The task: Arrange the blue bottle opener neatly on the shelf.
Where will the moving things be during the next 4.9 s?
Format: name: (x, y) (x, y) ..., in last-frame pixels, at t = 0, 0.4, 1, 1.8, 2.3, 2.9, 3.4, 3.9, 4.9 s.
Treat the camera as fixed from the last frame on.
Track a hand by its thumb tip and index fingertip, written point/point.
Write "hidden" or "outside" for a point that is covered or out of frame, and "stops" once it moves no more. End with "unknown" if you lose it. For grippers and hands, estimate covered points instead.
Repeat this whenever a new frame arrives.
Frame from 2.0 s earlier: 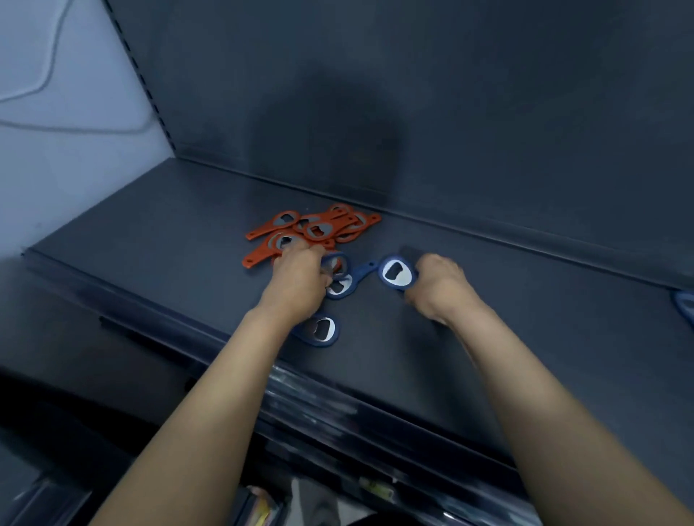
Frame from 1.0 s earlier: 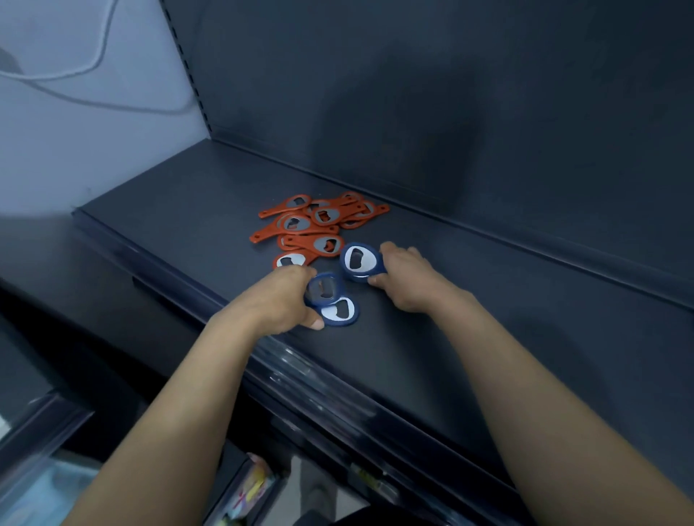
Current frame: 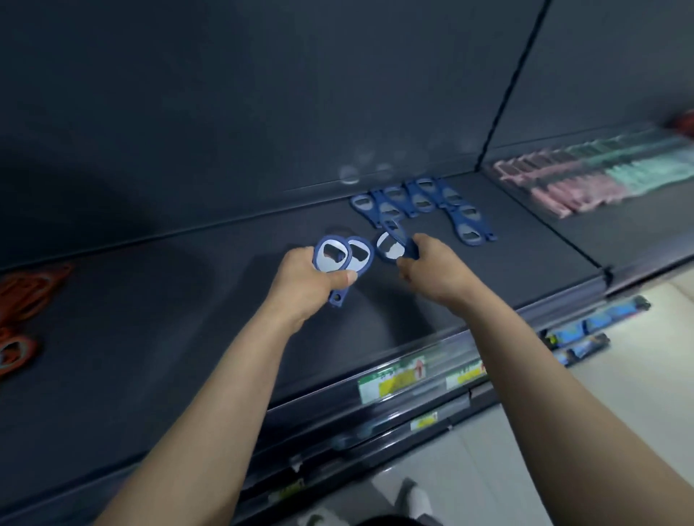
blue bottle opener: (330, 257) (430, 233) (442, 222) (449, 217) (450, 215) (440, 215) (413, 228) (401, 225) (394, 236)
blue bottle opener: (354, 261) (439, 241) (452, 229) (461, 223) (467, 221) (467, 228) stops
blue bottle opener: (391, 246) (521, 213) (559, 184) (589, 153) (597, 151) (580, 158) (526, 189) (497, 207) (544, 224)
blue bottle opener: (395, 229) (501, 209) (526, 184) (533, 158) (537, 159) (520, 166) (473, 189) (454, 206) (453, 202)
left hand: (356, 274)/(351, 266) (436, 253)/(433, 247) (448, 237)/(443, 232) (451, 229)/(442, 227) (449, 229)/(449, 230) (426, 222)/(432, 228) (401, 237)/(401, 237) (390, 234)/(390, 231) (379, 239)/(379, 239)
right hand: (400, 256)/(403, 259) (480, 230)/(477, 236) (500, 205)/(500, 215) (493, 177)/(495, 190) (494, 179)/(496, 190) (481, 186)/(483, 198) (443, 211)/(439, 222) (428, 227)/(428, 236) (430, 210)/(436, 222)

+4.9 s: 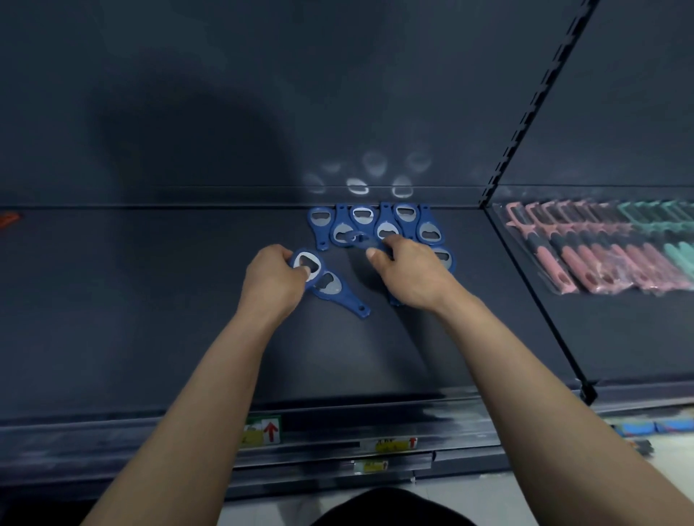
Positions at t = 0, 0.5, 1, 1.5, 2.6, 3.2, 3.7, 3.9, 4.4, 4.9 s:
blue bottle opener: (305, 266) (283, 278) (283, 281) (283, 281) (283, 281) (283, 281) (264, 284) (244, 285) (241, 277) (239, 299)
blue bottle opener: (336, 291) (336, 291) (336, 291) (336, 291) (336, 291) (336, 291) (302, 317) (287, 302) stops
blue bottle opener: (365, 244) (339, 271) (357, 277) (369, 284) (362, 288) (370, 273) stops
left hand: (305, 263)/(302, 264) (282, 273)/(262, 261) (358, 282)/(356, 266) (367, 279)/(359, 275) (363, 282)/(362, 254) (354, 267)/(351, 245) (266, 301)/(270, 274) (243, 299)/(249, 278) (246, 285)/(252, 272) (234, 312)/(241, 286)
right hand: (369, 245)/(381, 260) (348, 282)/(372, 283) (422, 258)/(417, 253) (407, 272)/(413, 247) (394, 281)/(398, 264) (385, 277)/(385, 250) (301, 318)/(304, 294) (295, 300)/(311, 301) (299, 295)/(284, 277) (266, 304)/(303, 282)

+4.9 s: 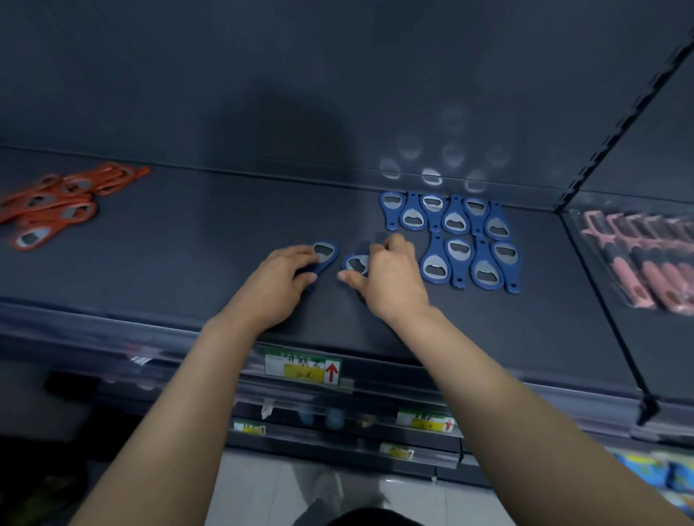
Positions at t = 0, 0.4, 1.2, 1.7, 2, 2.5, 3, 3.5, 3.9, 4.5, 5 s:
blue bottle opener: (321, 256) (327, 253) (341, 247) (327, 248) (315, 248) (324, 269) (340, 273) (368, 268) (383, 265) (391, 263) (392, 261)
blue bottle opener: (357, 265) (352, 261) (343, 254) (341, 259) (333, 251) (353, 251) (365, 250) (384, 251) (403, 252) (411, 246) (416, 247)
left hand: (311, 270)/(318, 249) (324, 267)/(332, 245) (349, 271)/(353, 238) (332, 272)/(339, 240) (320, 273)/(327, 243) (288, 255)/(316, 269) (342, 269)/(344, 263) (368, 275)/(373, 262) (385, 274)/(389, 259) (390, 272)/(396, 256) (402, 260)/(407, 239)
right hand: (339, 267)/(371, 255) (358, 276)/(369, 248) (359, 278)/(371, 265) (373, 276)/(354, 242) (341, 260)/(363, 245) (370, 266)/(383, 266) (378, 266)/(390, 264) (390, 270)/(393, 256) (418, 262)/(422, 259) (407, 273)/(419, 257) (458, 262)/(467, 244)

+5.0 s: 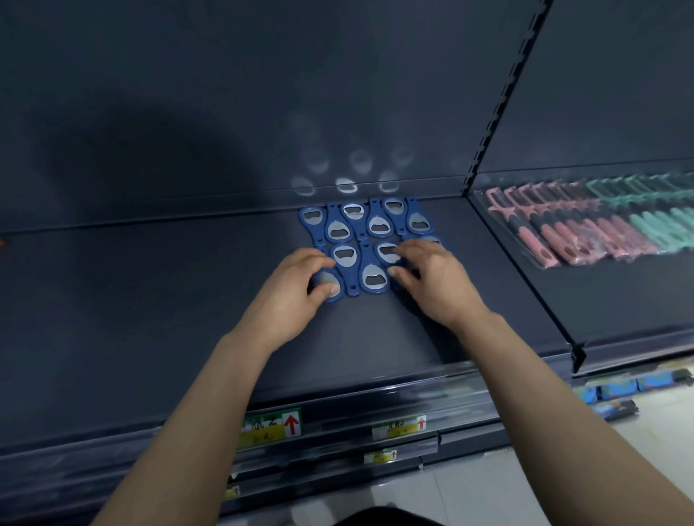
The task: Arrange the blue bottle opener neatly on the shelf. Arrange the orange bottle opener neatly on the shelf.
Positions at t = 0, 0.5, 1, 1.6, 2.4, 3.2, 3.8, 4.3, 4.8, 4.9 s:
left hand: (336, 279)/(336, 256) (364, 286)/(354, 259) (373, 280)/(365, 257) (370, 282)/(364, 259) (261, 288)/(262, 264) outside outside outside outside outside
right hand: (391, 267)/(395, 246) (415, 270)/(425, 248) (413, 276)/(425, 245) (411, 275)/(424, 246) (342, 273)/(345, 239) outside outside outside outside outside

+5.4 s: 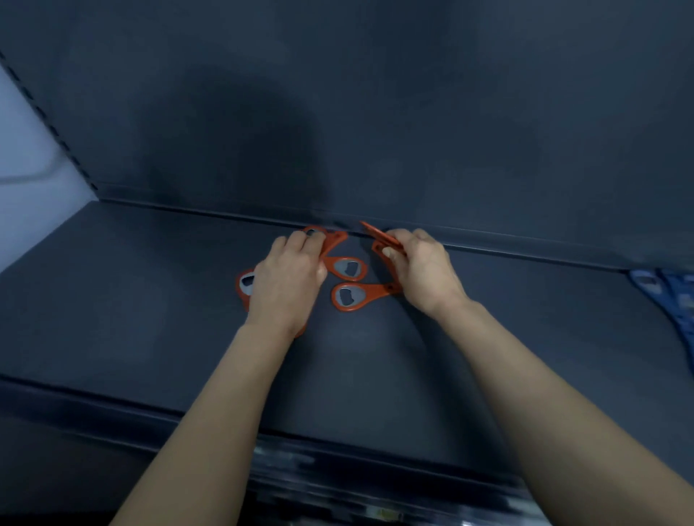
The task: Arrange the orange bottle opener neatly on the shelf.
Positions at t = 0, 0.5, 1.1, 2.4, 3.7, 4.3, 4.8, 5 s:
orange bottle opener: (380, 234) (554, 283) (585, 317) (603, 304) (603, 295) (604, 294) (600, 290) (600, 289)
orange bottle opener: hidden hidden hidden (558, 299) (569, 291) (571, 289) (573, 278) (575, 276)
orange bottle opener: hidden (537, 317) (570, 352) stops
orange bottle opener: (331, 240) (510, 298) (543, 339) (522, 347) stops
left hand: (314, 261)/(315, 238) (494, 299)/(508, 277) (594, 366)/(556, 316) (549, 294)/(554, 278) (567, 297)/(558, 298) (561, 304)/(566, 280) (573, 299)/(565, 271) (576, 297)/(570, 268)
right hand: (386, 243)/(381, 235) (553, 298)/(548, 297) (602, 334)/(597, 310) (615, 322)/(624, 322) (599, 307)/(604, 302) (606, 308)/(605, 301) (605, 302)/(601, 296) (605, 302)/(600, 292)

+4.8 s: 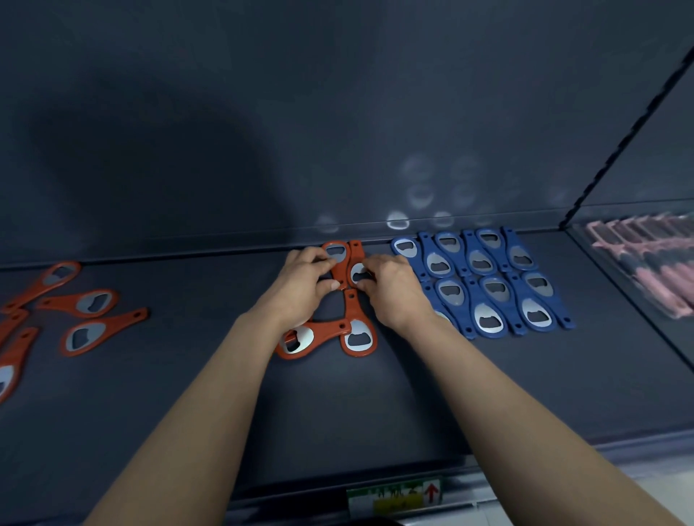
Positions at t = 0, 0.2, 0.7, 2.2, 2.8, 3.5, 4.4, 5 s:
orange bottle opener: (357, 329) (357, 329) (355, 328) (314, 320) (294, 315) (306, 314) (306, 303) (304, 303)
orange bottle opener: (307, 337) (307, 337) (311, 335) (266, 322) (251, 313) (269, 309) (273, 301) (273, 297)
left hand: (335, 279)/(334, 253) (335, 277)/(335, 249) (331, 332)/(322, 307) (245, 311)/(237, 319) (236, 313)/(235, 287) (252, 308)/(252, 286) (270, 322)/(262, 278) (266, 314)/(259, 275)
right hand: (359, 276)/(364, 269) (359, 275)/(363, 266) (342, 318)/(364, 301) (315, 323)/(319, 328) (282, 328)/(284, 308) (279, 333)/(304, 301) (282, 319)/(302, 293) (277, 320)/(301, 295)

